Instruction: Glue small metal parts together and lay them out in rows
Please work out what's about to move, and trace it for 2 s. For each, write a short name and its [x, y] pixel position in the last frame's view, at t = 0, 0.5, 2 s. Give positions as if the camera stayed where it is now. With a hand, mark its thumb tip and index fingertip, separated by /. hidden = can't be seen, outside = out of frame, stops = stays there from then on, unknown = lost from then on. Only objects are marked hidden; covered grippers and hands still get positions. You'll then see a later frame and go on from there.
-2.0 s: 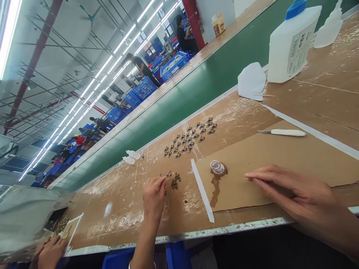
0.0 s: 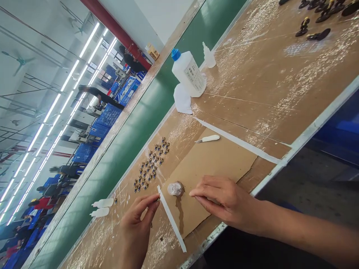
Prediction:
small blue and gold metal part: [159, 197] [164, 192] [153, 231]
left hand: [158, 203]/[158, 198] [161, 198]/[161, 193] [149, 239]/[147, 234]

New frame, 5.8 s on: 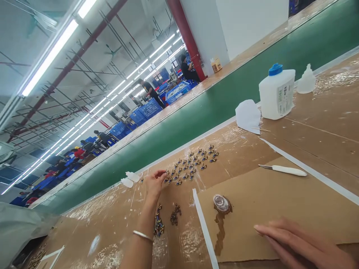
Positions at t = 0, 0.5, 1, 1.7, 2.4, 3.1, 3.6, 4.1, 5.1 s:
left hand: [166, 170]/[165, 172] [166, 168]/[165, 168] [174, 204]/[177, 206] [185, 229]/[185, 238] [183, 243]/[186, 238] [184, 241]/[184, 246] [180, 257]/[186, 244] [183, 258]/[189, 244] [159, 206]/[162, 203]

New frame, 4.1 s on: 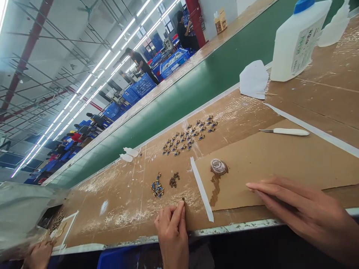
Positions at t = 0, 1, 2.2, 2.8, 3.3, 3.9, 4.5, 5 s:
small blue and gold metal part: hidden hidden [190, 161] [208, 160] [212, 160] [211, 160] [177, 202] [175, 208]
left hand: [182, 211]/[187, 201] [158, 174]/[161, 172] [189, 166]/[184, 160] [203, 164]/[204, 159] [209, 163]/[210, 162] [209, 164]/[210, 163] [180, 206]/[173, 204] [97, 211]/[101, 218]
right hand: [266, 193]/[252, 185] [268, 195]/[254, 185] [275, 191]/[259, 187] [275, 190]/[261, 187] [278, 190]/[263, 185] [282, 190]/[266, 183] [259, 205]/[247, 201] [189, 222]/[189, 211]

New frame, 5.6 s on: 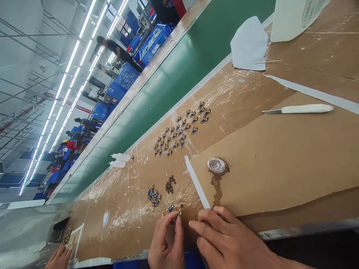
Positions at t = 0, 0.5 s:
right hand: [206, 235]/[203, 240] [215, 234]/[210, 246]

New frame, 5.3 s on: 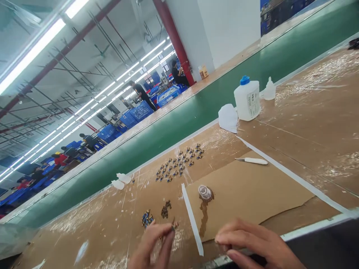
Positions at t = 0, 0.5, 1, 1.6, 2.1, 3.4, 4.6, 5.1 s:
small blue and gold metal part: [174, 226] [173, 154] hidden hidden hidden hidden hidden hidden
small blue and gold metal part: hidden hidden [163, 234] [163, 234] [163, 234] [163, 234] [162, 232] [159, 241]
left hand: [167, 217]/[166, 212] [173, 150]/[171, 151] [166, 164]/[165, 167] [163, 203]/[165, 205] [164, 202]/[167, 206] [178, 250]/[180, 238] [162, 234]/[166, 232] [160, 234]/[159, 241]

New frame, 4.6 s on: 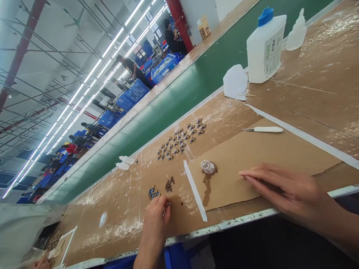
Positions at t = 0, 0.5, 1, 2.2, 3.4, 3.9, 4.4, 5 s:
small blue and gold metal part: [167, 204] [164, 212] [168, 213] [189, 175] [205, 160] [185, 171] [177, 206] [181, 206]
left hand: [167, 206]/[171, 204] [165, 206]/[165, 212] [166, 215]/[168, 210] [189, 177]/[182, 176] [204, 163]/[200, 164] [186, 173]/[178, 173] [178, 208]/[173, 209] [179, 205]/[175, 208]
right hand: [254, 182]/[242, 175] [254, 182]/[243, 175] [255, 181]/[244, 174] [258, 177]/[246, 174] [265, 172]/[252, 170] [267, 173]/[254, 171] unknown

